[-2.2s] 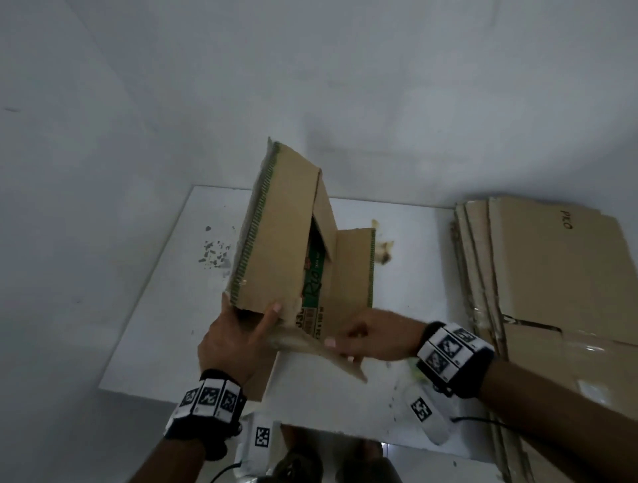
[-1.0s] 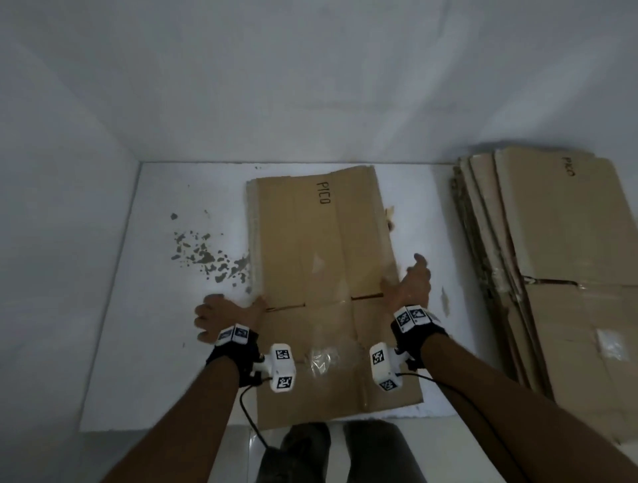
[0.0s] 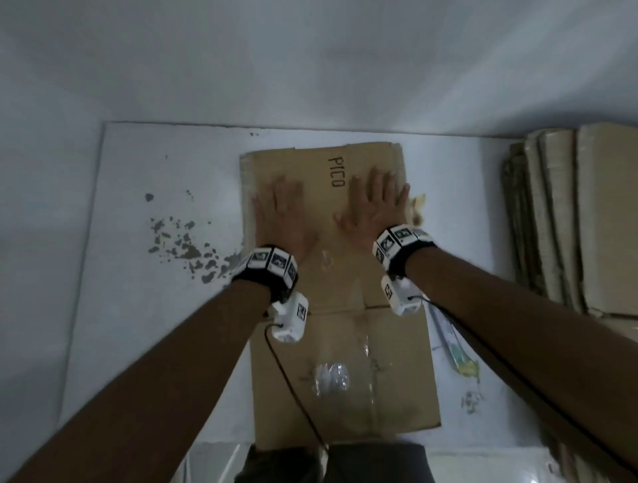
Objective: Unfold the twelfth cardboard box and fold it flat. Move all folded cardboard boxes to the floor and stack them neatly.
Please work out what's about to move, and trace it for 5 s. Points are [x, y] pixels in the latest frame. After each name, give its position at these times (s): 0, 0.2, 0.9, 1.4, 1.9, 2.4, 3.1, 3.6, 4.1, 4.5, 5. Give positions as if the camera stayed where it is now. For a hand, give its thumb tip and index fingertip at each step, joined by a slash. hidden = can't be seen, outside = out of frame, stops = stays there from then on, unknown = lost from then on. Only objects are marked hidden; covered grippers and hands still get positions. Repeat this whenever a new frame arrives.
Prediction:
brown cardboard box marked PICO: [337, 289] [331, 297] [336, 303] [503, 372] outside outside outside outside outside outside outside
stack of flattened cardboard boxes: [583, 274] [583, 274] [583, 274] [583, 274] [583, 274] [526, 289] [517, 291] [577, 289] outside outside [574, 307]
left hand: [324, 238]/[298, 186] [324, 365]/[298, 308] [280, 369]/[253, 363] outside/[359, 451] [628, 410]/[601, 390] outside/[526, 224] outside/[588, 293] outside outside outside outside/[609, 308]
right hand: [335, 220]/[358, 182] [349, 342]/[368, 294] [396, 337]/[424, 320] [615, 407]/[620, 370] outside outside outside outside outside outside outside

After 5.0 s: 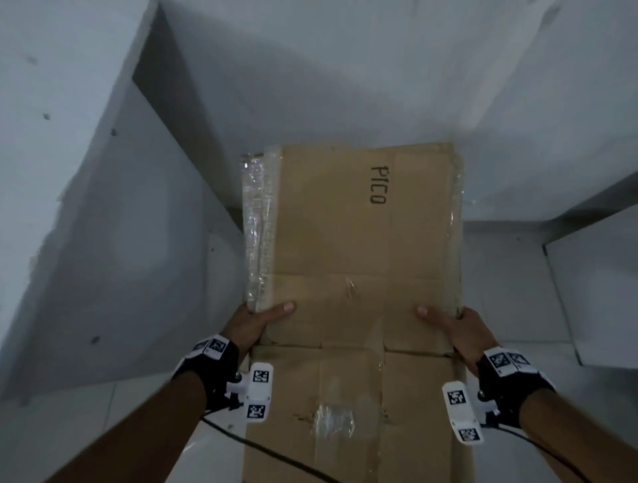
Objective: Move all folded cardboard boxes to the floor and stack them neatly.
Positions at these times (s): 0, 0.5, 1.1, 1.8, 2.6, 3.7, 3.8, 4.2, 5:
brown cardboard box marked PICO: [353, 319] [346, 312] [345, 295] [344, 293] [344, 317] [341, 317] [342, 319] stops
stack of flattened cardboard boxes: [351, 322] [344, 316] [343, 298] [342, 296] [343, 329] stops
left hand: [297, 305]/[287, 300] [310, 299]/[306, 302] [312, 254]/[295, 248] [306, 249]/[278, 242] [310, 378]/[292, 346] [315, 407]/[302, 373] [314, 407]/[301, 378] [315, 406]/[295, 359] [297, 360]/[289, 340]
right hand: [414, 312]/[419, 308] [385, 306]/[393, 306] [369, 260]/[386, 250] [372, 257]/[395, 248] [389, 365]/[396, 353] [370, 397]/[380, 352] [373, 398]/[383, 359] [376, 386]/[402, 347] [391, 359]/[401, 343]

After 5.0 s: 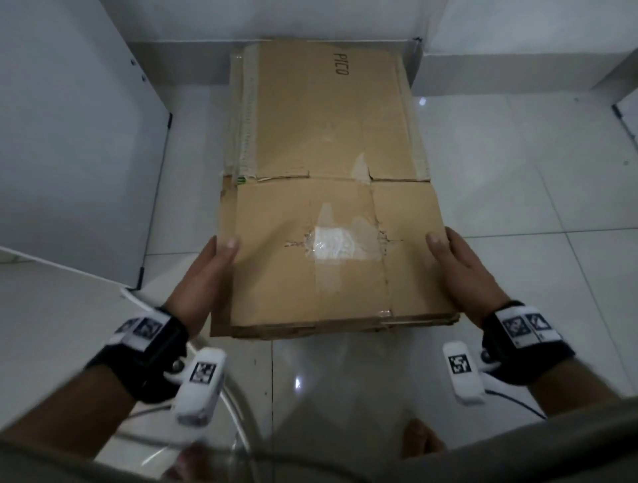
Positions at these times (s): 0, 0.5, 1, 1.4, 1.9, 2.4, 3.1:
left hand: [240, 247]/[234, 235] [264, 266]/[239, 228] [269, 152]/[230, 168] [263, 123]/[240, 142] [263, 182]/[232, 141] [262, 349]/[257, 281] [278, 341]/[260, 285]
right hand: [429, 234]/[436, 224] [414, 238]/[430, 218] [405, 145]/[421, 173] [390, 105]/[411, 134] [385, 207]/[391, 161] [399, 333]/[414, 263] [390, 327]/[407, 268]

